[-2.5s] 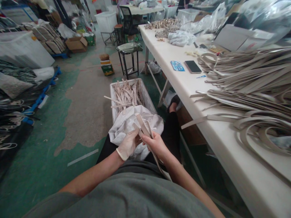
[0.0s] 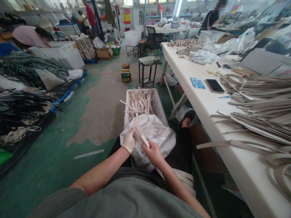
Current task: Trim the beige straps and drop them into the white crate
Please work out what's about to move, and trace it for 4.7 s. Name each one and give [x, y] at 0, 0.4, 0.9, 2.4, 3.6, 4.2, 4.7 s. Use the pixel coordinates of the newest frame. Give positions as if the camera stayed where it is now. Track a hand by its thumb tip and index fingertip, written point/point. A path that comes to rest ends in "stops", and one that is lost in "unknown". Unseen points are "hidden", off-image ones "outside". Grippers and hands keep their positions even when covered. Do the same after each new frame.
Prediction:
bundle of beige straps: [145, 140] [151, 140] [144, 149] [151, 139] [151, 142] stops
single beige strap: [139, 138] [143, 158] [147, 169] [141, 121] [143, 126] [143, 127] [143, 123]
left hand: [135, 127]/[135, 129] [136, 134]/[137, 136] [131, 126]/[133, 126] [144, 129]/[145, 130] [146, 129]/[147, 129] [148, 134]/[149, 134] [146, 121]/[146, 120]
right hand: [143, 145]/[142, 148] [148, 144]/[147, 148] [141, 153]/[141, 155] [149, 142]/[150, 147] [147, 144]/[147, 151] [147, 145]/[147, 148] [147, 146]/[148, 150]

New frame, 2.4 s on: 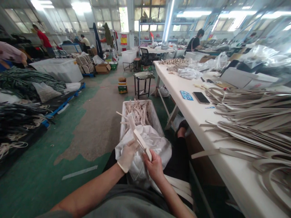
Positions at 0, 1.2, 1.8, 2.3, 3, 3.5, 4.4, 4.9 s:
bundle of beige straps: [146, 150] [146, 153] [147, 153] [146, 154] [179, 164] [172, 163] [176, 161] [185, 156]
single beige strap: [135, 132] [138, 137] [138, 139] [137, 134] [148, 103] hidden hidden hidden
left hand: [139, 140]/[140, 141] [140, 140]/[141, 140] [142, 145]/[143, 145] [140, 132]/[141, 131] [137, 70]/[135, 74] [144, 112]/[143, 109] [140, 146]/[139, 142] [145, 146]/[149, 147]
right hand: [144, 154]/[146, 159] [142, 156]/[142, 163] [142, 157]/[142, 161] [143, 159]/[143, 163] [173, 166]/[169, 166] [167, 166]/[165, 166] [171, 165]/[167, 166] [176, 158]/[171, 159]

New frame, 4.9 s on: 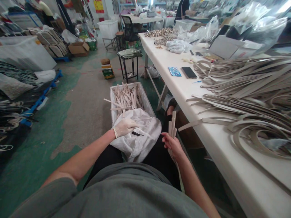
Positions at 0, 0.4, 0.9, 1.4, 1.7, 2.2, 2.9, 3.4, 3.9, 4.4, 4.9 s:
bundle of beige straps: [173, 130] [146, 127] [146, 125] [142, 121] [143, 121] [144, 121] [153, 124] [150, 131] [146, 127] [142, 130] [136, 140]
single beige strap: hidden hidden hidden hidden hidden hidden hidden [140, 130] [140, 130] [128, 125] [122, 137]
left hand: [135, 128]/[139, 128] [141, 124]/[143, 123] [138, 125]/[143, 125] [141, 133]/[138, 134] [141, 136]/[137, 137] [142, 138]/[138, 137] [132, 122]/[131, 124] [132, 117]/[131, 120] [138, 125]/[138, 127] [128, 125]/[128, 126] [114, 132]/[112, 135]
right hand: [165, 133]/[161, 135] [143, 135]/[141, 135] [141, 134]/[141, 135] [139, 129]/[141, 130] [141, 129]/[142, 129] [142, 130]/[144, 129] [151, 130]/[145, 134] [147, 136]/[150, 142] [143, 132]/[145, 138] [137, 134]/[140, 142] [135, 143]/[137, 148]

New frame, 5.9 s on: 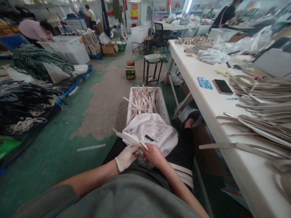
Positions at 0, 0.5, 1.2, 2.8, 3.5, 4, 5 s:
bundle of beige straps: [144, 146] [157, 150] [164, 147] [173, 134] [167, 137] [163, 136] [179, 130]
single beige strap: [132, 142] [144, 144] [145, 148] [153, 159] [151, 164] [140, 170] [136, 167]
left hand: [139, 144]/[136, 145] [137, 139]/[135, 140] [138, 139]/[140, 141] [144, 159]/[148, 154] [140, 165]/[151, 165] unknown
right hand: [144, 149]/[145, 155] [153, 150]/[155, 157] [158, 149]/[156, 154] [167, 135]/[165, 138] [162, 138]/[160, 141] [159, 140]/[158, 143] [171, 133]/[167, 134]

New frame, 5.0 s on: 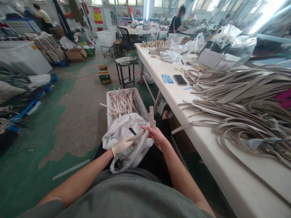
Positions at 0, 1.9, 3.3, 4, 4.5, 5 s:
bundle of beige straps: [153, 122] [153, 128] [135, 131] [142, 138] [148, 125] [136, 120]
single beige strap: [119, 170] [140, 125] hidden hidden hidden hidden
translucent plastic sleeve: hidden hidden hidden [122, 130] [114, 110] hidden
left hand: [135, 141]/[139, 141] [136, 124]/[131, 127] unknown
right hand: [146, 127]/[144, 129] [150, 132]/[149, 133] [128, 137]/[130, 139] [137, 145]/[140, 151] [144, 128]/[144, 129] [129, 126]/[131, 133]

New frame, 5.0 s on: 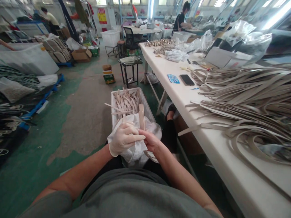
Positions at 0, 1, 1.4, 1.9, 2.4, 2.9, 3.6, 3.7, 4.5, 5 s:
bundle of beige straps: [142, 121] [144, 124] [141, 146] [146, 146] [145, 142] [144, 142] [146, 140] [147, 139] [133, 150] [129, 145]
translucent plastic sleeve: hidden hidden [102, 109] [108, 134] [107, 143] [109, 139] [109, 136] [106, 132] [106, 138] [102, 137]
single beige strap: hidden hidden hidden [135, 141] [135, 138] [135, 138] [137, 145] [136, 145] [122, 148] [116, 141]
left hand: [139, 139]/[142, 138] [140, 144]/[139, 147] [81, 97]/[86, 99] [120, 125]/[120, 129] [125, 129]/[123, 133] [129, 133]/[128, 135] [129, 136]/[129, 136] [123, 134]/[123, 135] [117, 143]/[120, 144] [118, 140]/[121, 139]
right hand: [135, 128]/[138, 134] [139, 129]/[141, 132] [140, 141]/[143, 151] [145, 144]/[146, 149] [145, 142]/[145, 145] [142, 141]/[142, 143] [141, 136]/[138, 143] [141, 138]/[139, 142] [127, 153]/[132, 159] [125, 147]/[129, 152]

